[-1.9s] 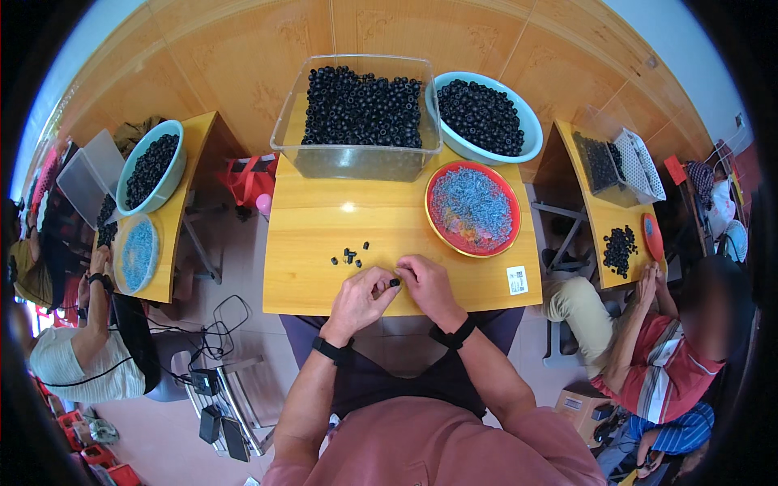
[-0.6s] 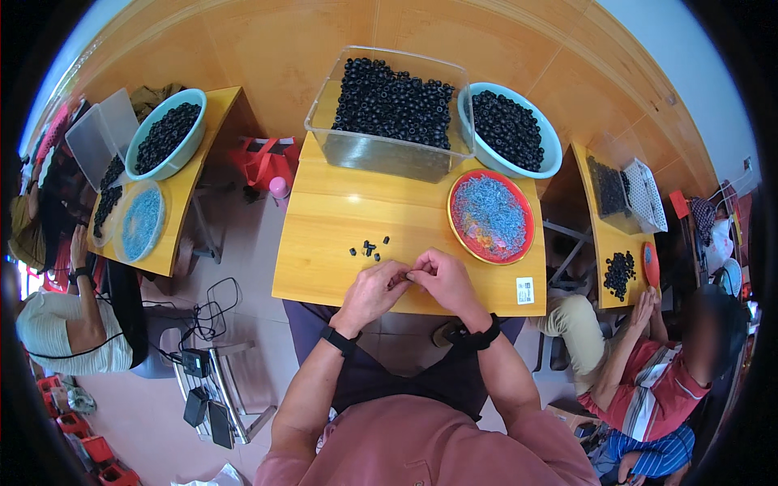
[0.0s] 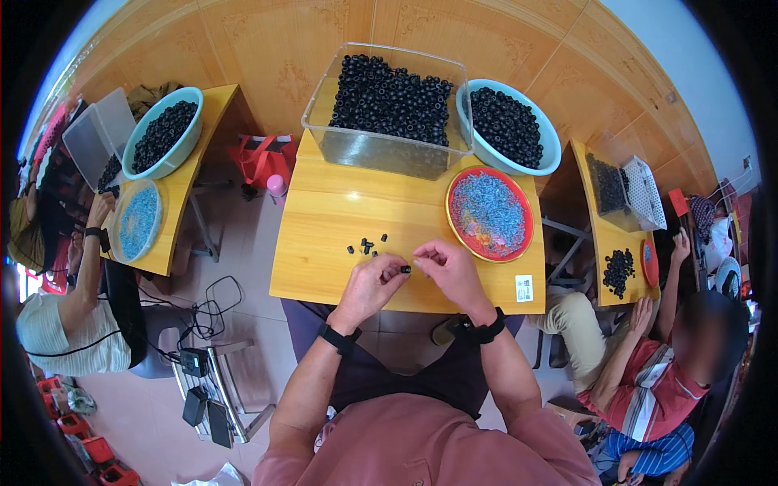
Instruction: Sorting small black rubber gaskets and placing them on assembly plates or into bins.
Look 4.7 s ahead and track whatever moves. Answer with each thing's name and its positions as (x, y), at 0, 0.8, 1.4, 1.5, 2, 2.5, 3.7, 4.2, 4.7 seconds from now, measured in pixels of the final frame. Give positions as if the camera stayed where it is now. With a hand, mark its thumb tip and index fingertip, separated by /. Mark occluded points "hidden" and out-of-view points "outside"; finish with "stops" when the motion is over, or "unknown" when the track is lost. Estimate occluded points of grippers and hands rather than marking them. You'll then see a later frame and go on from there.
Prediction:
small black spacer: (384, 237) (404, 246) hidden hidden hidden hidden hidden hidden hidden
left hand: (405, 275)/(401, 264) (403, 273)/(398, 264) (401, 271)/(396, 262) (401, 271)/(396, 263) (403, 273)/(398, 262) (404, 272)/(399, 262) (398, 268)/(393, 260) (407, 278)/(401, 263) (412, 289)/(401, 277)
right hand: (415, 263)/(417, 258) (407, 247)/(406, 241) (408, 266)/(411, 260) (410, 266)/(413, 261) (413, 271)/(414, 262) (415, 271)/(415, 264) (406, 268)/(401, 259) (410, 266)/(412, 261) (407, 279)/(411, 278)

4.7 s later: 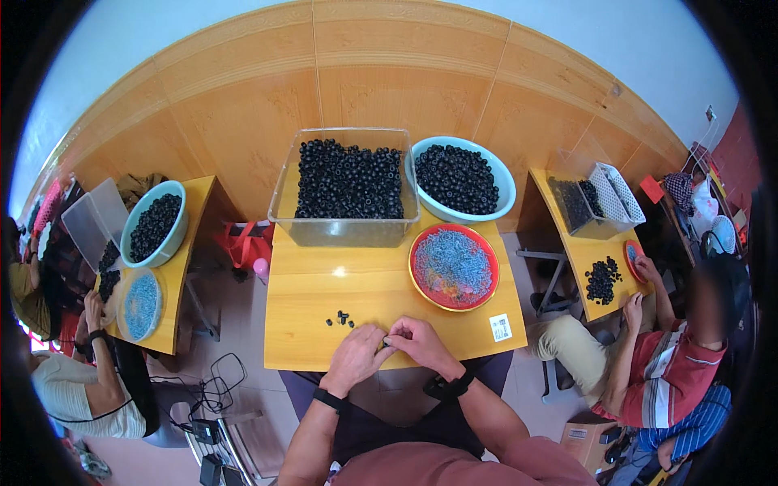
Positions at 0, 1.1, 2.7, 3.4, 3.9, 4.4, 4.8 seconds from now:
black gasket assembly: (387, 341) (467, 220) hidden hidden hidden hidden hidden
handful of black gaskets: hidden hidden hidden (358, 185) (365, 210) (351, 293) (354, 298)
left hand: (392, 348)/(381, 339) (390, 344)/(382, 332) (395, 341)/(390, 338) (381, 330)/(365, 314) (388, 325)/(339, 287) (377, 324)/(335, 289) (363, 321)/(337, 289)
right hand: (387, 339)/(391, 338) (469, 227)/(468, 215) (343, 229)/(344, 198) (356, 200)/(356, 193) (355, 229)/(355, 219) (349, 304)/(348, 290) (350, 312)/(344, 291)

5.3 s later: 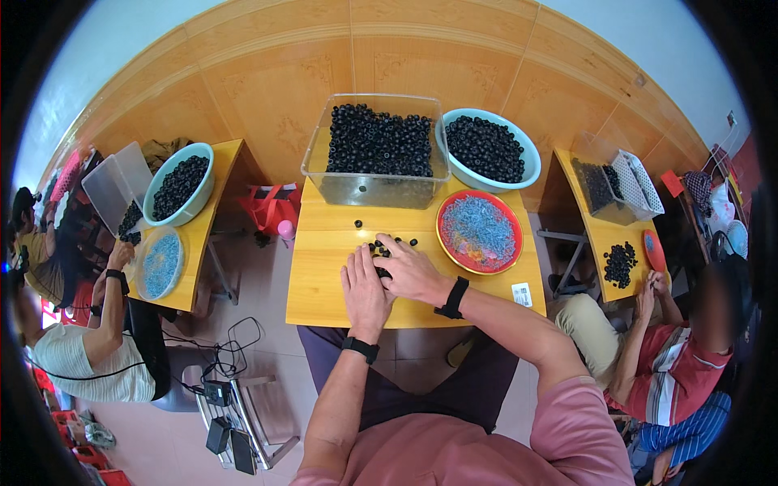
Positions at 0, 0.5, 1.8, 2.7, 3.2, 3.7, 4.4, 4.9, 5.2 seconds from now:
small black spacer: hidden (447, 297) (447, 297) (436, 297) (429, 297) (419, 287) stops
right hand: (387, 278)/(376, 260) (429, 229)/(419, 219) (444, 222)/(439, 216) (448, 288)/(440, 264) (437, 291)/(435, 281) (422, 293)/(423, 282) (412, 294)/(418, 285) (422, 280)/(427, 269) (416, 271)/(420, 265)

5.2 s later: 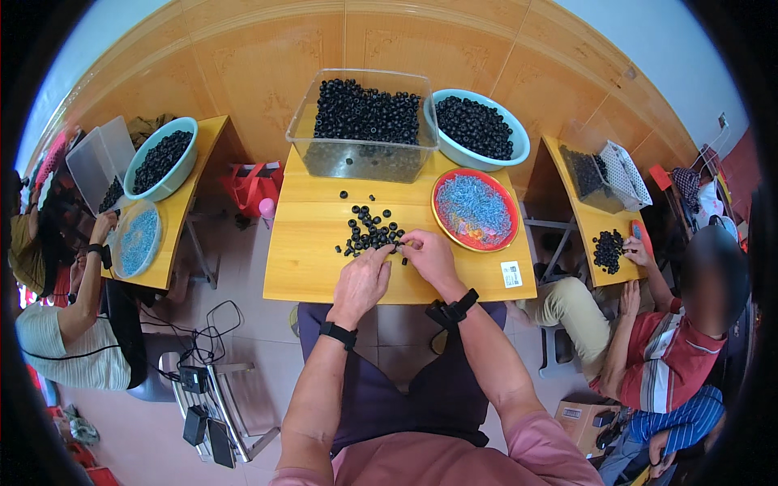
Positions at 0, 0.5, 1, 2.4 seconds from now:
black rubber gasket: (402, 243) (409, 244) (400, 259) (401, 263)
right hand: (402, 247)/(406, 241) (414, 243)/(415, 239) (405, 256)/(408, 254) (475, 224)/(475, 222)

